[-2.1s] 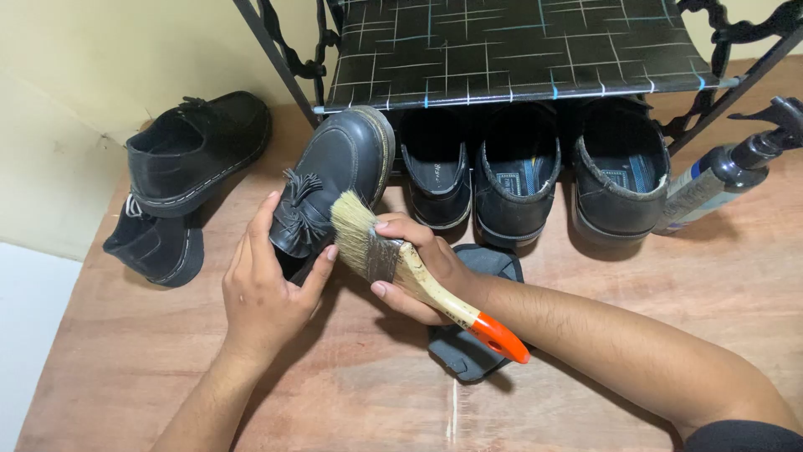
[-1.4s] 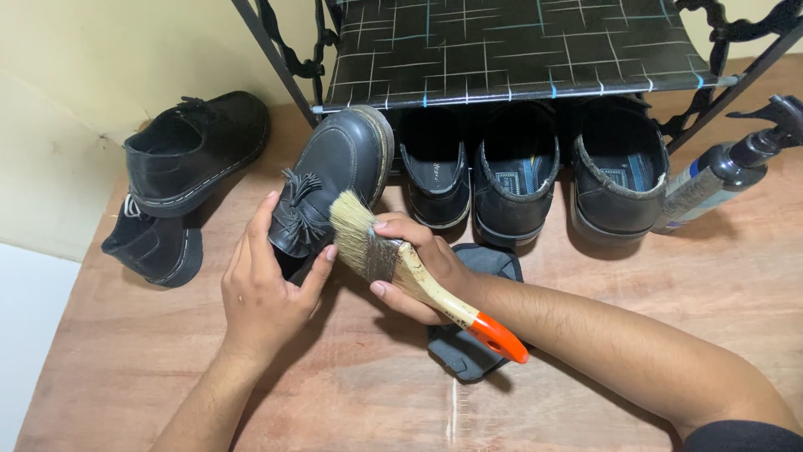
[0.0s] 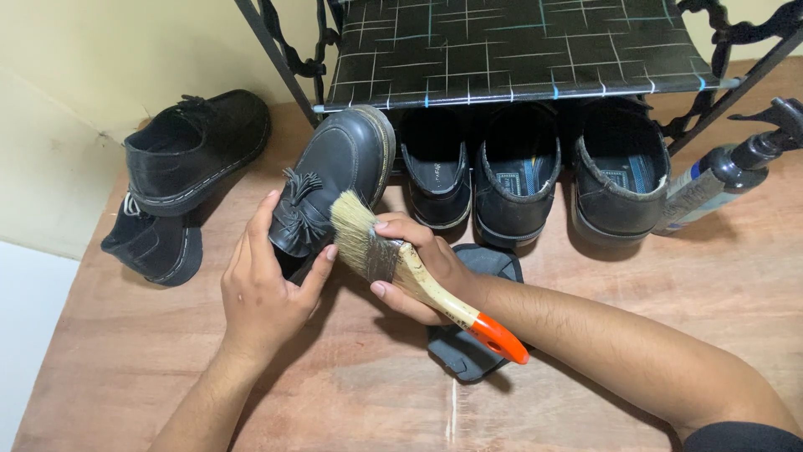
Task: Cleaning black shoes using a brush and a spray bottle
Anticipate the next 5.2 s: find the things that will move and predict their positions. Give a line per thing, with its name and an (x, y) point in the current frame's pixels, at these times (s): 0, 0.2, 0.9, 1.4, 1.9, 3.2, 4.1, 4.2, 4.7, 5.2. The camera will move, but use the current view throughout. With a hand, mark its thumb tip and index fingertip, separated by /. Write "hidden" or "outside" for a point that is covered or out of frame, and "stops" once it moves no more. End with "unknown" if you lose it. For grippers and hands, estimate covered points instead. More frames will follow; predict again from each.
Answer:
wooden brush with orange handle tip: (420, 279) (419, 279) (420, 277) (438, 263) (421, 276) stops
right hand: (379, 282)/(382, 229) (379, 282)/(381, 229) (378, 282)/(380, 229) (395, 268)/(412, 205) (383, 287)/(380, 231) stops

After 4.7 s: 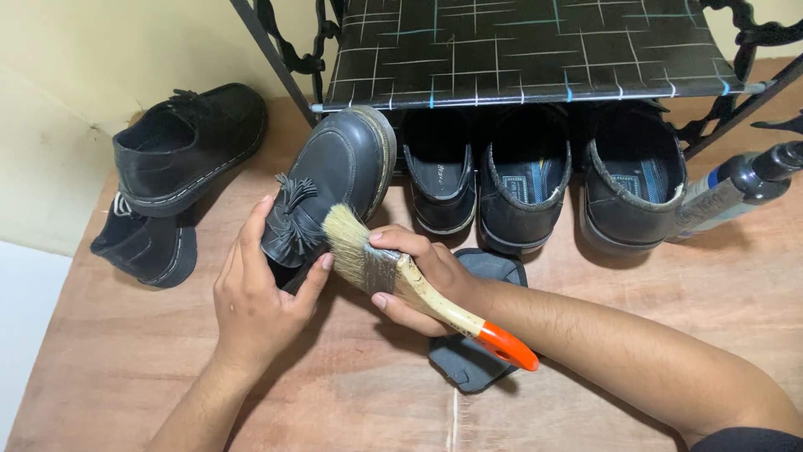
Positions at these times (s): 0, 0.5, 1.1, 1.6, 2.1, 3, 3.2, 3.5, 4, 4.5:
wooden brush with orange handle tip: (420, 288) (420, 288) (421, 289) (420, 289) (433, 281) (447, 283) (447, 283) (453, 285) (439, 284) (436, 285)
right hand: (381, 295)/(377, 239) (381, 295)/(377, 241) (380, 296)/(376, 241) (380, 297)/(377, 240) (392, 289)/(396, 230) (407, 285)/(416, 226) (407, 286)/(416, 227) (407, 288)/(428, 219) (395, 286)/(406, 236) (390, 288)/(399, 240)

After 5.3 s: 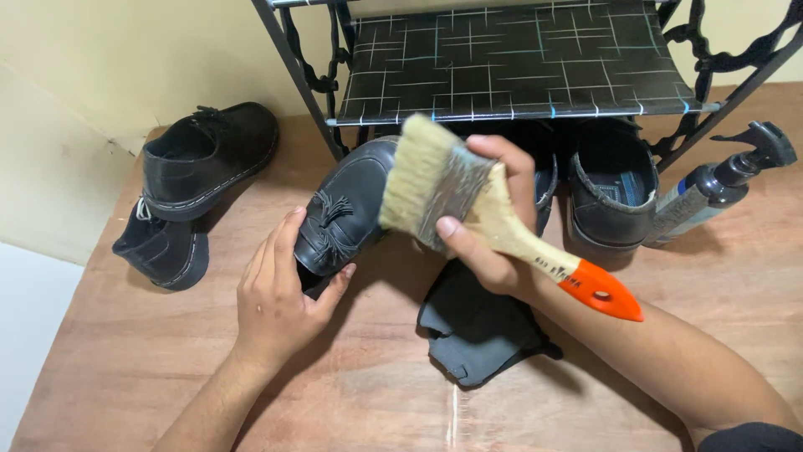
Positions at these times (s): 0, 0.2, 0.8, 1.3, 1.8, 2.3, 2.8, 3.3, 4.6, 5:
black tassel loafer: (350, 208) (354, 211) (353, 211) (356, 213) (359, 207) (369, 215) (368, 214) stops
wooden brush with orange handle tip: (497, 218) (507, 210) (472, 246) (505, 220) (459, 274) (454, 291) (457, 287) (459, 284) (462, 273) (491, 231)
left hand: (351, 266)/(302, 212) (355, 267)/(307, 213) (354, 267)/(309, 214) (361, 270)/(314, 216) (360, 268)/(313, 213) (366, 272)/(320, 215) (361, 270)/(318, 215) (360, 270)/(316, 217) stops
right hand: (455, 221)/(482, 146) (462, 210)/(492, 135) (433, 250)/(430, 185) (454, 216)/(469, 144) (411, 275)/(405, 223) (412, 294)/(417, 255) (418, 292)/(422, 251) (420, 290)/(427, 246) (421, 281)/(429, 227) (443, 243)/(449, 173)

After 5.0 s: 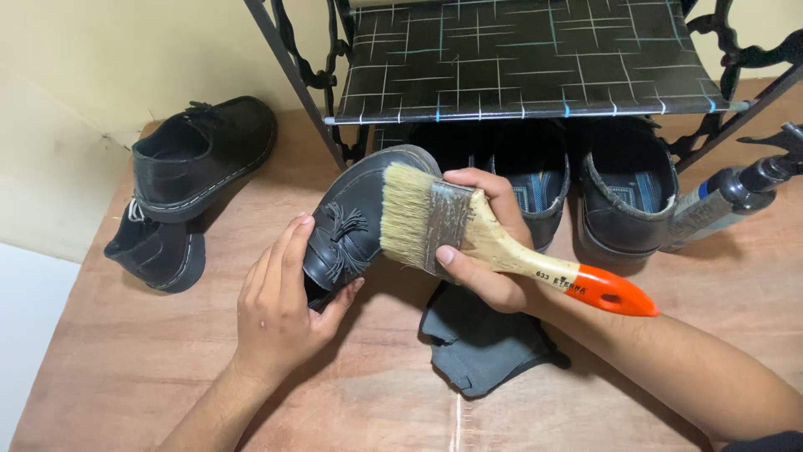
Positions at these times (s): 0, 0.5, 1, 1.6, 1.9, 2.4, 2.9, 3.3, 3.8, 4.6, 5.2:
wooden brush with orange handle tip: (499, 242) (469, 277) (467, 283) (467, 285) (467, 283) (487, 269) (513, 251) (551, 229) (550, 215) (542, 222) (548, 217)
right hand: (447, 255)/(454, 179) (426, 288)/(424, 221) (424, 290)/(413, 236) (421, 293)/(413, 239) (420, 293)/(412, 239) (443, 280)/(454, 214) (460, 254)/(470, 190) (487, 227)/(510, 154) (478, 213)/(485, 145) (471, 217)/(472, 151) (477, 217)/(477, 150)

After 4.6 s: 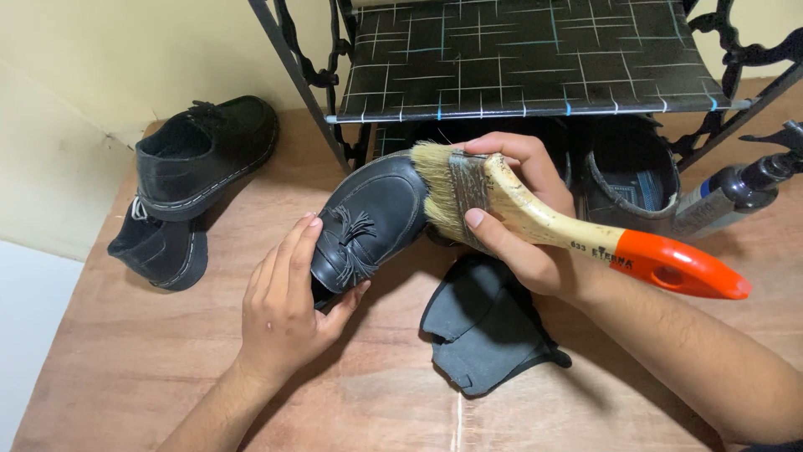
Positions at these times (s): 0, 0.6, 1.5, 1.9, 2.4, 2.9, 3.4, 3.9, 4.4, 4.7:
black tassel loafer: (368, 223) (368, 225) (369, 228) (369, 224) (367, 219) (368, 219) (368, 226) (372, 231) (382, 235) (382, 235)
wooden brush with orange handle tip: (543, 218) (549, 214) (514, 275) (463, 301) (465, 312) (467, 315) (541, 241) (526, 242) (493, 268) (500, 264)
left hand: (363, 278)/(316, 223) (363, 279)/(316, 225) (365, 284)/(317, 230) (354, 276)/(318, 224) (358, 276)/(314, 223) (352, 274)/(315, 223) (359, 275)/(314, 225) (359, 284)/(326, 231) (369, 291)/(332, 234) (369, 291)/(334, 233)
right hand: (472, 214)/(474, 149) (478, 214)/(479, 147) (462, 240)/(450, 197) (433, 271)/(408, 243) (425, 286)/(398, 262) (425, 290)/(398, 268) (468, 232)/(467, 169) (455, 247)/(439, 189) (434, 277)/(408, 225) (439, 269)/(415, 215)

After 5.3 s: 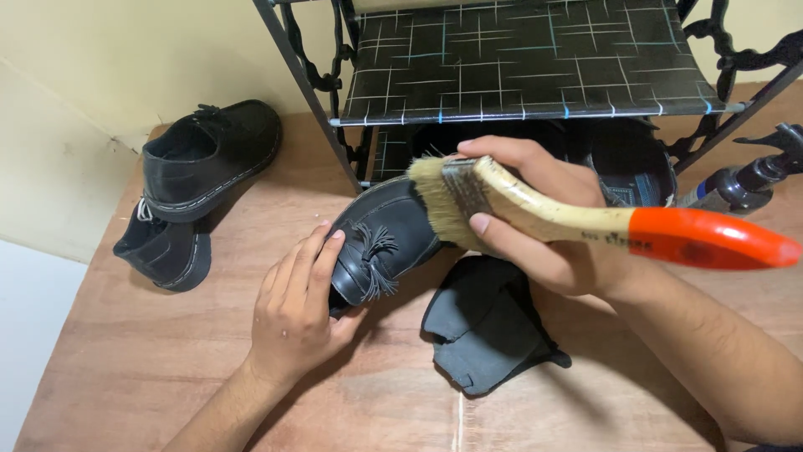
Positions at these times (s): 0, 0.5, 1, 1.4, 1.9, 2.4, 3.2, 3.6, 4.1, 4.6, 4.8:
black tassel loafer: (385, 241) (391, 247) (391, 245) (390, 245) (391, 245) (391, 245) (392, 246) (392, 245) (391, 243) (411, 242) (420, 235)
wooden brush with orange handle tip: (558, 213) (574, 174) (570, 178) (571, 176) (573, 176) (573, 176) (518, 252) (477, 293) (467, 280) (509, 238) (546, 258)
left hand: (374, 292)/(337, 234) (376, 296)/(346, 240) (376, 295)/(346, 240) (372, 294)/(346, 240) (374, 294)/(347, 240) (375, 294)/(346, 240) (375, 295)/(347, 241) (371, 296)/(347, 242) (374, 302)/(346, 249) (404, 287)/(383, 233) (410, 282)/(390, 228)
right hand: (478, 216)/(467, 152) (495, 196)/(479, 130) (492, 197)/(471, 139) (493, 195)/(470, 139) (492, 195)/(471, 146) (494, 194)/(470, 145) (467, 234)/(432, 186) (437, 274)/(405, 226) (418, 292)/(388, 239) (460, 250)/(437, 210) (499, 271)/(483, 233)

